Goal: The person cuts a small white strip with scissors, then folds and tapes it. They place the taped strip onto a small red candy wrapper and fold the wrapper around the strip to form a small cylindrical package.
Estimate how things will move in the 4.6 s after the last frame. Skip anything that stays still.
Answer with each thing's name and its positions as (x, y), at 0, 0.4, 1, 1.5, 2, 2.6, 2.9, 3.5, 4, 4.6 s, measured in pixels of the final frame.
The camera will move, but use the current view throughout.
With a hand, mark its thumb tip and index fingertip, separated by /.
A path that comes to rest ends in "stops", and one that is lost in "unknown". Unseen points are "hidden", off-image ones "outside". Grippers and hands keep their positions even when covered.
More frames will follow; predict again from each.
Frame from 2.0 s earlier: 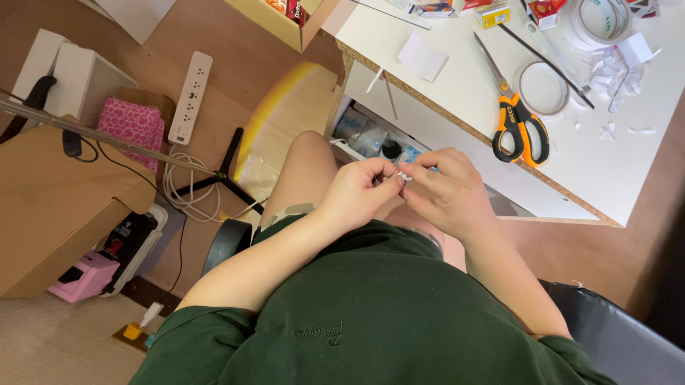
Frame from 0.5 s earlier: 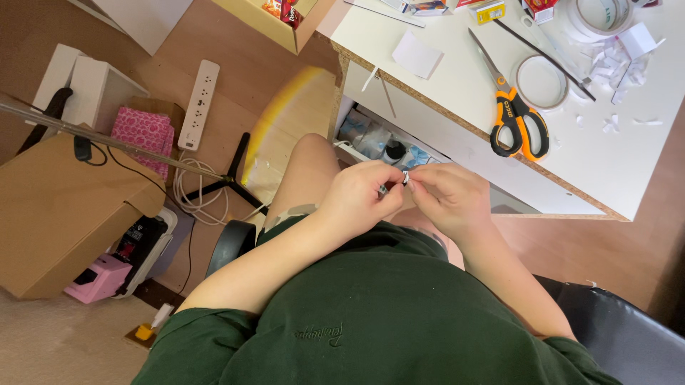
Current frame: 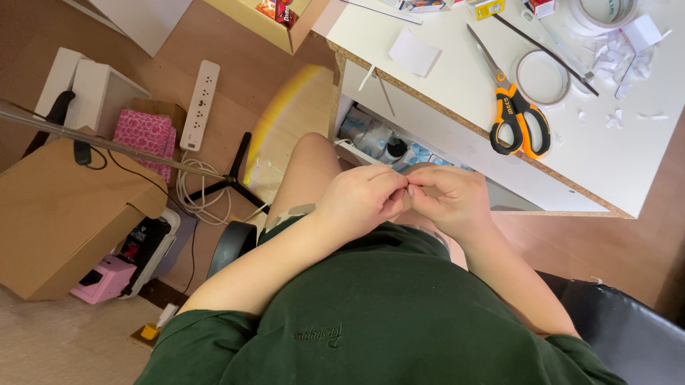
right hand: (403, 188)/(405, 184) (416, 185)/(415, 187) (411, 180)/(411, 182) (415, 180)/(417, 184) (401, 187)/(403, 176) (405, 189)/(405, 190) (407, 192)/(407, 192) (405, 192)/(404, 194) (403, 198)/(402, 191) (411, 183)/(409, 181)

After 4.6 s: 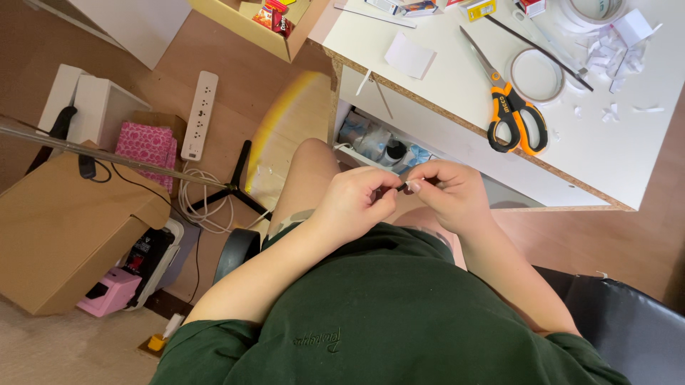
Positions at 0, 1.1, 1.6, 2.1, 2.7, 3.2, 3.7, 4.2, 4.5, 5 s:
small black strip piece: (401, 187) (406, 180) (416, 179) (416, 179) (411, 184) (410, 184) (413, 172) (418, 172) (424, 172) (440, 130)
crumpled white tape scrap: (410, 188) (526, 141) hidden hidden hidden hidden hidden (587, 107) stops
left hand: (395, 190)/(398, 189) (396, 185)/(404, 179) (403, 182)/(410, 175) (401, 183)/(408, 176) (399, 189)/(408, 184) (397, 189)/(406, 185) (403, 178)/(406, 172) (409, 172)/(412, 168) (416, 168)/(421, 169) (383, 151)/(390, 125)
right hand: (413, 183)/(411, 182) (531, 127)/(517, 139) (554, 112)/(560, 105) (549, 109)/(549, 107) (562, 98)/(569, 98) (583, 105)/(575, 99) (582, 104)/(570, 91) (422, 168)/(421, 170) (424, 175)/(426, 178) (458, 96)/(460, 102)

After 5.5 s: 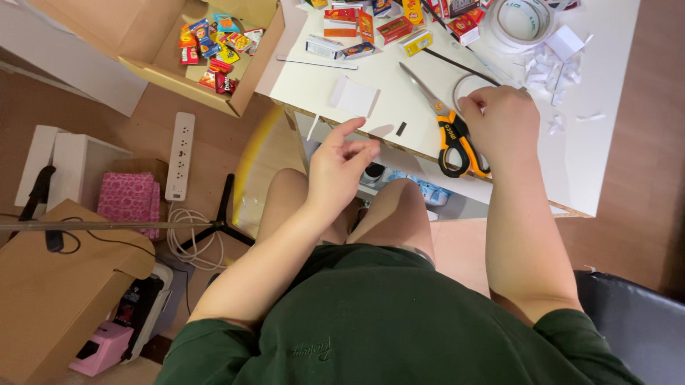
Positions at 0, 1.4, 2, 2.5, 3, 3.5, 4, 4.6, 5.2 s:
thin white tape roll: (477, 94) (446, 123) (434, 121) (463, 84) (432, 81) (431, 81) (435, 87) (404, 88) (438, 102)
orange and black scissors: (447, 118) (447, 118) (447, 118) (458, 104) stops
left hand: (375, 149)/(363, 120) (417, 166)/(409, 145) (395, 168)/(394, 165) (393, 172)/(394, 152) (388, 165)/(395, 146) (387, 160)/(397, 141) (383, 158)/(399, 134) (381, 159)/(397, 134) (409, 146)/(402, 128)
right hand: (464, 103)/(471, 106) (473, 127)/(463, 121) (411, 154)/(412, 146) (422, 116)/(433, 106) (409, 121)/(414, 109) (408, 120)/(412, 108) (409, 122)/(411, 107) (405, 130)/(406, 115) (415, 135)/(421, 123)

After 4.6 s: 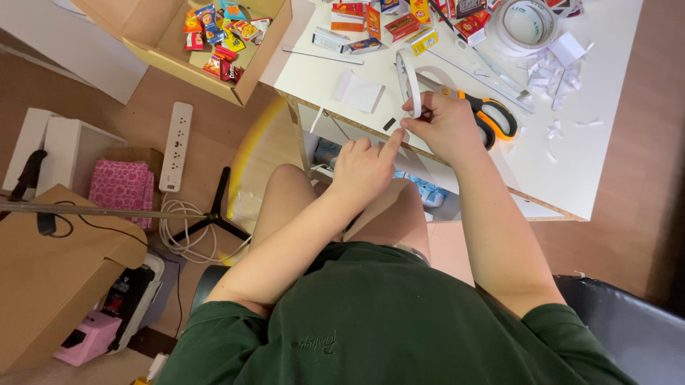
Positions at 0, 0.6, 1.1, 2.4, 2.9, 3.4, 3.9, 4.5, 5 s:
thin white tape roll: (408, 84) (440, 99) (468, 126) (518, 151) (519, 120) (505, 128) (475, 135) (413, 74) (405, 80)
small black strip piece: (405, 129) (405, 133) (408, 140) hidden hidden hidden (427, 131) hidden hidden
left hand: (382, 154)/(399, 130) (411, 142)/(404, 123) (402, 142)/(406, 137) (356, 126)/(361, 135) (430, 132)/(433, 129) (453, 146)/(456, 143) (417, 163)/(414, 163) (363, 153)/(371, 138) (363, 151)/(377, 135)
right hand: (407, 127)/(409, 112) (416, 131)/(423, 120) (415, 136)/(431, 128) (452, 157)/(476, 162) (476, 148)/(492, 148) (464, 151)/(476, 148) (430, 160)/(444, 151) (398, 120)/(405, 107) (400, 124)/(402, 109)

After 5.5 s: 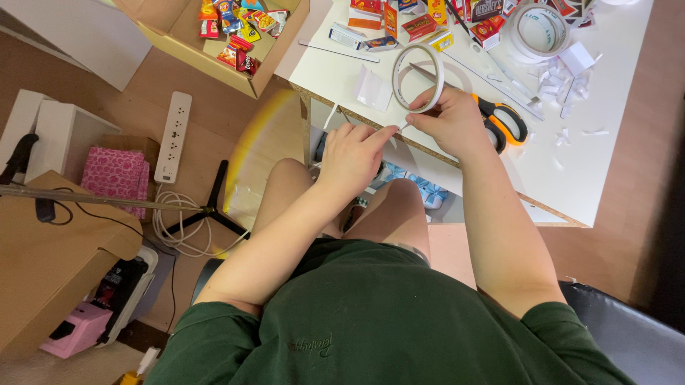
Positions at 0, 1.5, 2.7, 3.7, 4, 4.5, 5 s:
thin white tape roll: (418, 78) (415, 90) (475, 111) (488, 153) (497, 183) (584, 128) (547, 143)
small black strip piece: (400, 127) (404, 129) (425, 143) (435, 161) (444, 170) hidden hidden
left hand: (377, 144)/(393, 130) (382, 146)/(397, 129) (417, 148)/(420, 150) (430, 158)/(435, 162) (438, 163)/(445, 167) (362, 138)/(360, 151) (353, 143)/(361, 153)
right hand: (412, 122)/(413, 108) (411, 120)/(413, 107) (426, 143)/(445, 133) (433, 164)/(455, 168) (440, 177)/(465, 181) (542, 166)/(546, 156) (559, 180)/(554, 165)

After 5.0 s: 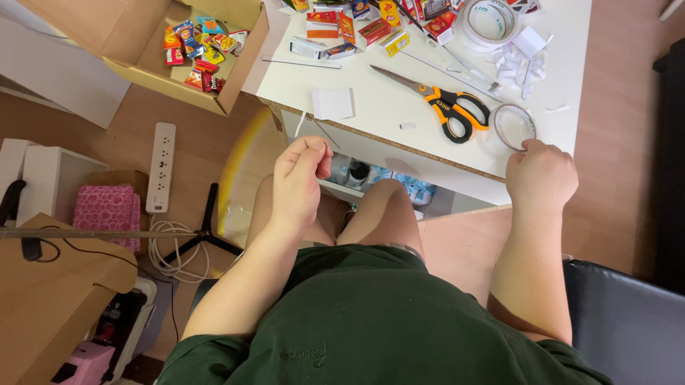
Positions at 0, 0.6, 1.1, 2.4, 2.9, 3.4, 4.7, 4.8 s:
thin white tape roll: (514, 127) (508, 128) (505, 124) (496, 129) stops
small black strip piece: hidden hidden (314, 157) (252, 156) (235, 161) (209, 137) (184, 134) (185, 133)
left hand: (319, 149)/(329, 158) (320, 149)/(329, 159) (327, 153)/(327, 150) (246, 158)/(245, 154) (231, 168)/(234, 164) (208, 143)/(213, 139) (185, 144)/(188, 139) (188, 142)/(190, 138)
right hand: (531, 161)/(525, 147) (534, 147)/(525, 144) (537, 142)/(525, 123) (253, 151)/(250, 136) (234, 150)/(229, 135) (206, 129)/(207, 125) (190, 134)/(186, 133) (193, 135)/(188, 133)

